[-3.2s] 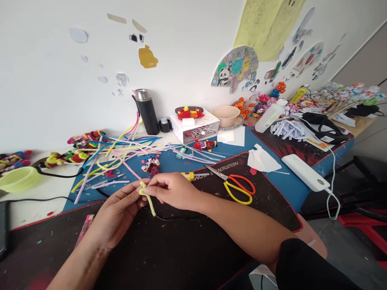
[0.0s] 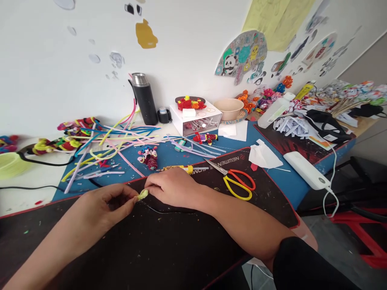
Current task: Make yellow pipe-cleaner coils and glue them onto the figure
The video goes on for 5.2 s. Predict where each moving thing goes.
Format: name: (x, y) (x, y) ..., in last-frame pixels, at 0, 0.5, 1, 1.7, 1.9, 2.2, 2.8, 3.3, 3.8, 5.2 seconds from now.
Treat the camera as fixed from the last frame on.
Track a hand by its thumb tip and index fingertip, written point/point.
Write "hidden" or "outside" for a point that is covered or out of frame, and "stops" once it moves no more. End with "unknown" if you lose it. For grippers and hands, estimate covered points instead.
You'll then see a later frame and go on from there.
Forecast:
small yellow pipe-cleaner coil: (143, 194) (142, 196) (138, 180) (144, 202) (143, 204) (144, 208) (143, 200) (140, 184) (136, 186) (138, 180)
left hand: (143, 199)/(139, 205) (141, 198)/(137, 203) (140, 181)/(134, 189) (143, 207)/(136, 212) (140, 208)/(135, 214) (137, 215)/(131, 221) (141, 202)/(136, 208) (141, 183)/(133, 196) (137, 186)/(132, 193) (143, 184)/(141, 189)
right hand: (145, 188)/(145, 189) (143, 192)/(148, 192) (140, 188)/(143, 190) (150, 196)/(149, 199) (150, 197)/(148, 200) (149, 199)/(148, 203) (145, 197)/(148, 199) (145, 187)/(147, 188) (125, 195)/(144, 191) (131, 185)/(145, 188)

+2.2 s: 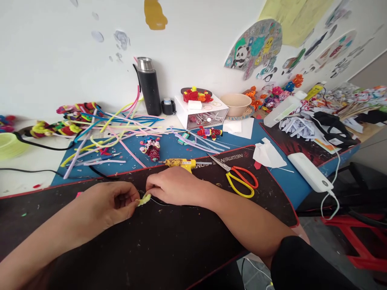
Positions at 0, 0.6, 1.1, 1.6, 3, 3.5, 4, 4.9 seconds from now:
small yellow pipe-cleaner coil: (145, 199) (144, 191) (142, 175) (138, 176) (141, 170) (141, 173) (143, 171) (132, 175)
left hand: (137, 205)/(131, 211) (142, 192)/(136, 198) (144, 174)/(134, 185) (141, 176)/(134, 183) (146, 174)/(143, 179) (143, 173)/(145, 188) (149, 182)/(145, 173) (145, 176)/(137, 179)
right hand: (151, 190)/(149, 194) (146, 188)/(149, 190) (147, 178)/(149, 179) (128, 184)/(146, 182) (133, 174)/(147, 178) (131, 177)/(149, 175) (137, 168)/(153, 173) (133, 172)/(147, 177)

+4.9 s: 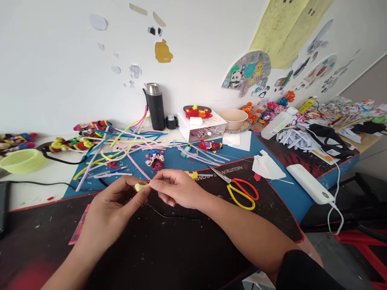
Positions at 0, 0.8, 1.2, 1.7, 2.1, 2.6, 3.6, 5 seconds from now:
small yellow pipe-cleaner coil: (141, 187) (145, 190) (149, 185) (154, 190) (153, 188) (150, 186) (147, 182) (143, 182)
left hand: (153, 188)/(144, 191) (161, 190)/(146, 200) (156, 188)/(154, 184) (157, 183)/(151, 195) (158, 183)/(151, 193) (151, 185)/(147, 188) (143, 179)/(144, 178) (143, 182)/(141, 184)
right hand: (142, 184)/(153, 189) (143, 184)/(157, 192) (147, 176)/(159, 187) (146, 182)/(158, 189) (148, 179)/(159, 188) (147, 177)/(158, 187) (145, 179)/(154, 183) (145, 180)/(146, 183)

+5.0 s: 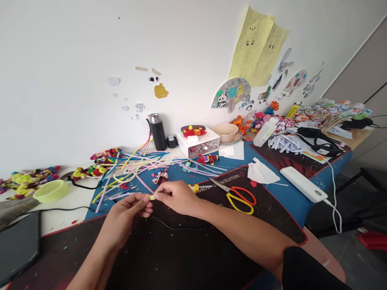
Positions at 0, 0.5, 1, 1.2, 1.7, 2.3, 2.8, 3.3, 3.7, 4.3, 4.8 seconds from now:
small yellow pipe-cleaner coil: (152, 197) (138, 192) (142, 195) (144, 191) (147, 195) (146, 190) (147, 191) (148, 189) (148, 191) stops
left hand: (152, 196)/(151, 199) (137, 192)/(138, 195) (143, 191)/(141, 196) (139, 189)/(142, 186) (149, 195)/(143, 196) (145, 191)/(142, 192) (148, 192)/(144, 193) (149, 192)/(145, 192) (148, 192)/(146, 193) (151, 193)/(149, 191) (150, 194)/(151, 189)
right hand: (153, 196)/(155, 199) (138, 190)/(145, 195) (144, 194)/(147, 198) (143, 189)/(149, 192) (144, 192)/(149, 194) (144, 186)/(151, 191) (139, 194)/(150, 194) (139, 193)/(152, 193) (144, 188)/(152, 191) stops

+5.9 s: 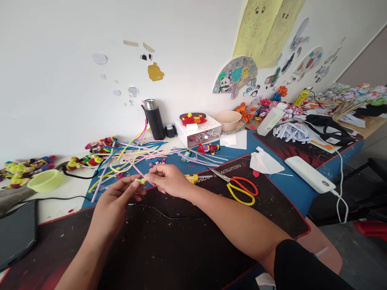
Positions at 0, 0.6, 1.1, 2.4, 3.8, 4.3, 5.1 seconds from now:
small yellow pipe-cleaner coil: (141, 181) (142, 182) (136, 183) (145, 186) (151, 211) (155, 210) (155, 213)
long yellow pipe cleaner: hidden hidden hidden hidden hidden (128, 145) (122, 161)
left hand: (142, 180)/(142, 177) (140, 181)/(138, 181) (135, 180)/(135, 180) (137, 185)/(142, 187) (142, 206)/(154, 213) (148, 204)/(158, 211) (146, 207)/(158, 214)
right hand: (138, 177)/(149, 181) (136, 177)/(149, 183) (138, 176)/(146, 180) (139, 174)/(149, 180) (126, 172)/(130, 174) (135, 148)/(135, 150) (129, 163)/(130, 168)

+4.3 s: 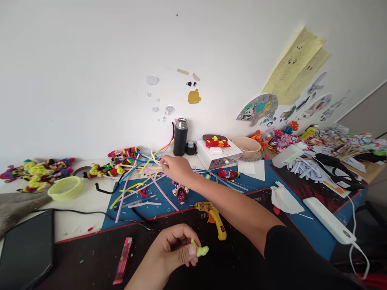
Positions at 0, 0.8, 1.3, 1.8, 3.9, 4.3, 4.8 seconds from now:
small yellow pipe-cleaner coil: (201, 251) (204, 256) (206, 261) (208, 263) (201, 247) (145, 225) (155, 201)
long yellow pipe cleaner: (155, 161) (145, 176) (147, 175) (148, 173) (149, 154) (191, 216) (198, 244)
left hand: (199, 245)/(198, 249) (202, 251)/(201, 254) (205, 256)/(204, 258) (206, 257)/(205, 261) (201, 243)/(199, 247) (143, 224)/(147, 227) (158, 205)/(151, 201)
right hand: (162, 165)/(160, 166) (152, 180)/(151, 184) (156, 177)/(153, 179) (156, 172)/(155, 173) (144, 138)/(152, 141) (167, 163)/(172, 170) (173, 207)/(176, 211)

